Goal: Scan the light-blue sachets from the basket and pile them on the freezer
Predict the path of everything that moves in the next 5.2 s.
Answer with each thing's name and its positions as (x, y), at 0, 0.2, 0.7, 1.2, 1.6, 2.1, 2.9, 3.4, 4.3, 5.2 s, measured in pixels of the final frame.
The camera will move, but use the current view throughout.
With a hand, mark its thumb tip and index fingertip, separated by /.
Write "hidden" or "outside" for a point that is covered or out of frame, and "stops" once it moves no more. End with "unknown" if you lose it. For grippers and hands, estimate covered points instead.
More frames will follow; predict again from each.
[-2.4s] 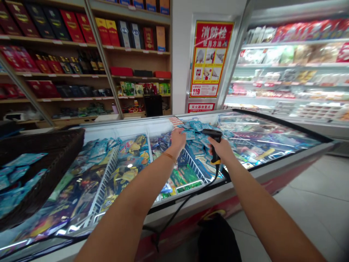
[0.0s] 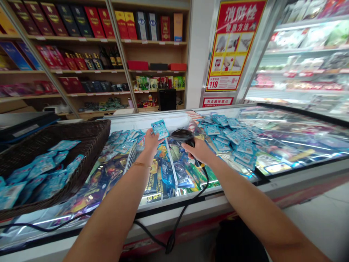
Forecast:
black and yellow barcode scanner: (186, 138) (190, 136) (260, 126) (266, 130) (213, 124) (192, 131) (190, 135) (189, 135) (183, 138) (218, 126)
light-blue sachet: (159, 129) (163, 129) (213, 126) hidden hidden hidden hidden hidden hidden hidden
light-blue sachet: hidden hidden hidden hidden hidden hidden (152, 139) (155, 136) (159, 130) (174, 127)
left hand: (161, 132)/(156, 130) (164, 135)/(160, 131) (213, 127)/(208, 125) (220, 127)/(218, 122) (160, 131)/(159, 126) (131, 143)/(124, 140) (145, 136)/(146, 131) unknown
right hand: (182, 146)/(188, 148) (185, 141)/(191, 143) (248, 127)/(253, 131) (255, 130)/(259, 134) (205, 125)/(209, 128) (184, 135)/(189, 136) (184, 139)/(189, 140) (183, 140)/(188, 142) (178, 147)/(184, 147) (211, 129)/(215, 133)

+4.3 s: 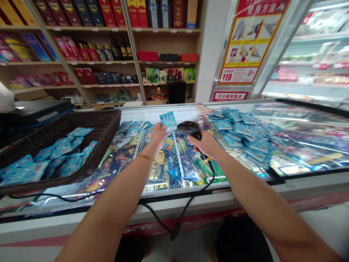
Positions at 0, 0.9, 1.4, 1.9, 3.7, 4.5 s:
black and yellow barcode scanner: (193, 131) (231, 120) (285, 119) (249, 119) (199, 130) (196, 131)
light-blue sachet: (168, 122) (183, 119) (220, 115) hidden hidden hidden
left hand: (168, 126)/(167, 124) (183, 124)/(179, 121) (226, 123)/(221, 119) unknown
right hand: (187, 139)/(193, 140) (223, 122)/(227, 127) (271, 121)/(275, 126) (238, 121)/(243, 125) (193, 136)/(199, 138) (192, 139)/(198, 143)

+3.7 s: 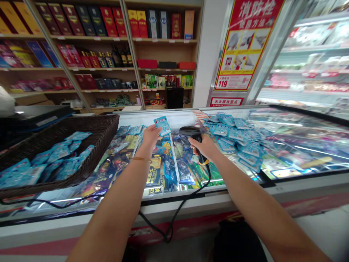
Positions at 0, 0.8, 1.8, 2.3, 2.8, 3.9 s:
black and yellow barcode scanner: (194, 135) (191, 136) (274, 127) (222, 122) (200, 129) (200, 132)
left hand: (164, 127)/(160, 126) (167, 131)/(165, 129) (227, 123)/(224, 121) (172, 125)/(169, 120) (142, 129)/(136, 129) (169, 127)/(165, 126)
right hand: (187, 140)/(194, 143) (187, 143)/(192, 147) (260, 128)/(265, 133) (214, 124)/(219, 128) (192, 133)/(197, 135) (192, 134)/(197, 136)

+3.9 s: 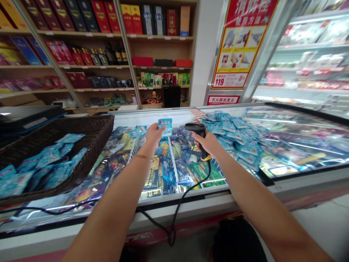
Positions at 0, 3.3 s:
black and yellow barcode scanner: (198, 132) (254, 124)
left hand: (167, 127)/(163, 126) (211, 120)/(208, 117)
right hand: (190, 135)/(195, 136) (243, 125)/(248, 130)

